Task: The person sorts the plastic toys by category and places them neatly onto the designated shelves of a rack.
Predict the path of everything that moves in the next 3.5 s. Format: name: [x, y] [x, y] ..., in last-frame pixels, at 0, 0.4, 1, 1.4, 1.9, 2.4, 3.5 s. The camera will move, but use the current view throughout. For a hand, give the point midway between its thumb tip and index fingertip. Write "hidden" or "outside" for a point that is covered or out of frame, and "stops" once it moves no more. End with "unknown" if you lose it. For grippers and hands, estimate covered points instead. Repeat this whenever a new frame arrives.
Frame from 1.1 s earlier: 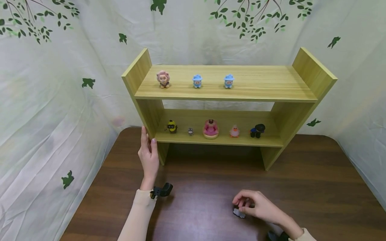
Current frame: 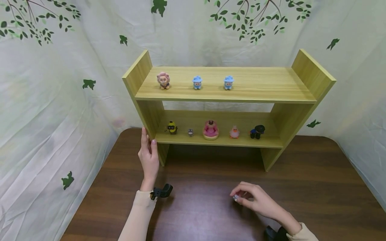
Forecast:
small gray animal figurine: [236, 199] [242, 183] [252, 154] [257, 138] [270, 107] [274, 84] [267, 83]
right hand: [227, 197] [234, 179] [246, 152] [252, 136] [268, 103] [270, 79] [262, 78]

